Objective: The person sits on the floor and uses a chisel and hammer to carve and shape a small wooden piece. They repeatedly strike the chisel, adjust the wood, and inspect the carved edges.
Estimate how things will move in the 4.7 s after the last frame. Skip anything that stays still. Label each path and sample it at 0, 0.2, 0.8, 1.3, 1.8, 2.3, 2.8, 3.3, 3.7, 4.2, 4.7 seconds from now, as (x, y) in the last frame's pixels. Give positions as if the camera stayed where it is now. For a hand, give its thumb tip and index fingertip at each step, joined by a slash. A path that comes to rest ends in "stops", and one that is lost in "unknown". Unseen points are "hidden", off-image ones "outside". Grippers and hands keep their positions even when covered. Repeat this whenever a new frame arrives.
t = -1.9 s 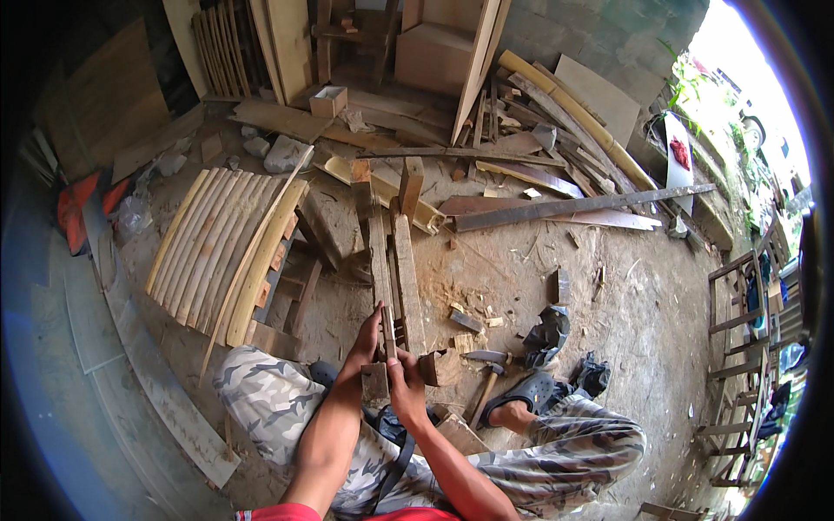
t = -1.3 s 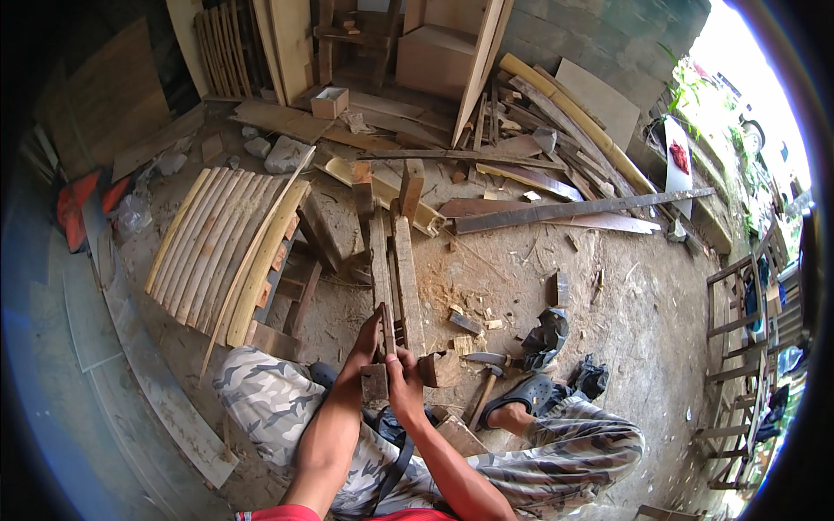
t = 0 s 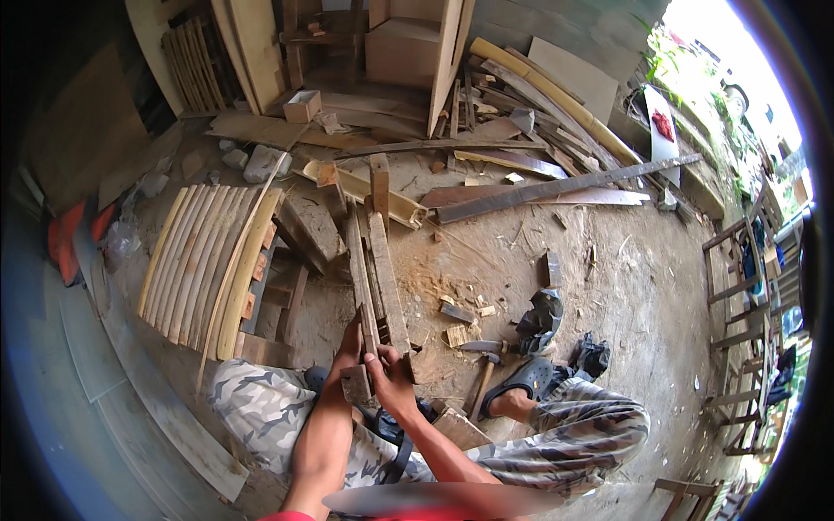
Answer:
hand saw with wooden handle: (369, 331) (366, 334) (369, 343) (372, 344) (376, 339) (376, 333) (370, 325) (516, 240) (514, 316) (499, 301) (495, 293)
left hand: (360, 309)/(381, 325) (357, 309)/(378, 323) (353, 312)/(374, 323) (357, 308)/(377, 315) (363, 304)/(384, 309) (367, 303)/(386, 310) (354, 310)/(375, 320) (366, 303)/(378, 305) (366, 302)/(373, 305) (374, 313)/(368, 310) (381, 311)/(378, 310)
right hand: (368, 356)/(372, 352) (366, 367)/(374, 349) (374, 394)/(377, 376) (390, 401)/(395, 389) (389, 388)/(389, 373) (384, 372)/(394, 352) (368, 344)/(374, 334) (547, 317)/(530, 299) (513, 326)/(518, 320) (511, 346)/(517, 341) (398, 311)/(396, 313)

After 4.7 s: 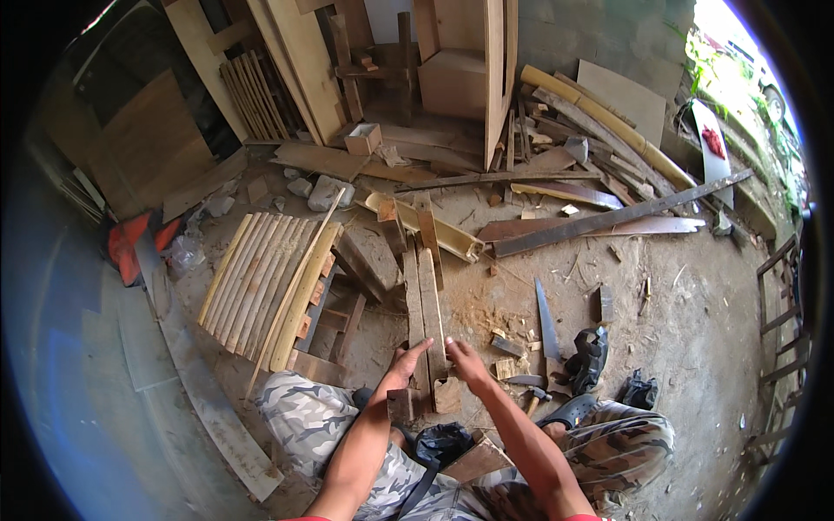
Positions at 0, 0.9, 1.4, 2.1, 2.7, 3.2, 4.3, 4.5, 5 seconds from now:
wooden frame with darker posts: (412, 302) (426, 300) (426, 302) (420, 304) (421, 305) (420, 304) (371, 311) (369, 312) (365, 314)
left hand: (431, 340)/(430, 339) (440, 332)/(441, 337) (442, 336)/(442, 337) (418, 413)/(407, 385) (453, 418)/(424, 390) (444, 414)/(427, 387) (353, 400)/(339, 384) (345, 391)/(336, 384) (347, 387)/(339, 388)
right hand: (447, 341)/(446, 343) (452, 350)/(452, 353) (444, 357)/(449, 350) (437, 358)/(439, 346) (439, 357)/(438, 349) (439, 356)/(440, 348) (414, 356)/(425, 345) (423, 358)/(432, 348) (440, 355)/(444, 347)

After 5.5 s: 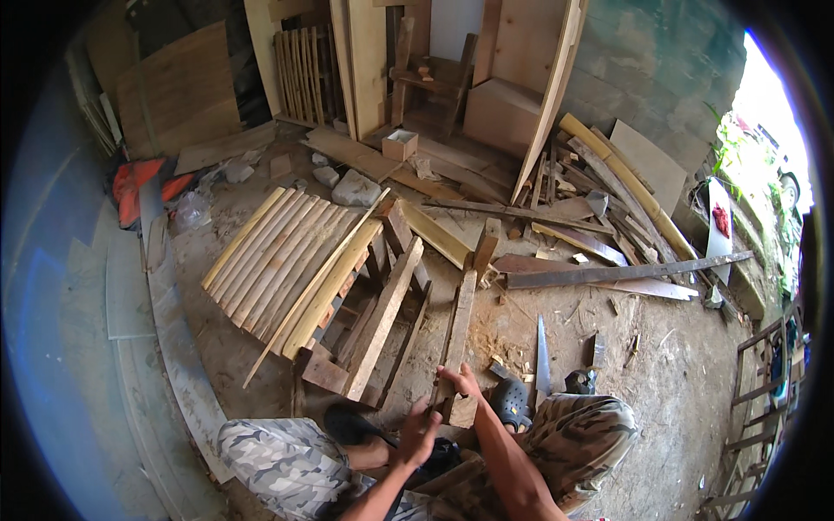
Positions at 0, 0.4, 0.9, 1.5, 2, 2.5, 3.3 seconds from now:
wooden frame with lighter posts: (460, 323) (460, 325) (468, 327) (457, 332) (410, 322) (406, 320) (402, 323)
left hand: (439, 415)/(426, 396) (476, 430)/(452, 400) (474, 427)/(455, 399) (470, 413)/(443, 397) (387, 389)/(363, 393) (379, 396)/(360, 391) (455, 386)/(439, 354)
right hand: (439, 369)/(443, 364) (437, 367)/(443, 366) (465, 367)/(464, 370) (506, 381)/(500, 384) (471, 406)/(470, 413) (453, 432)/(463, 432) (479, 424)/(486, 426)

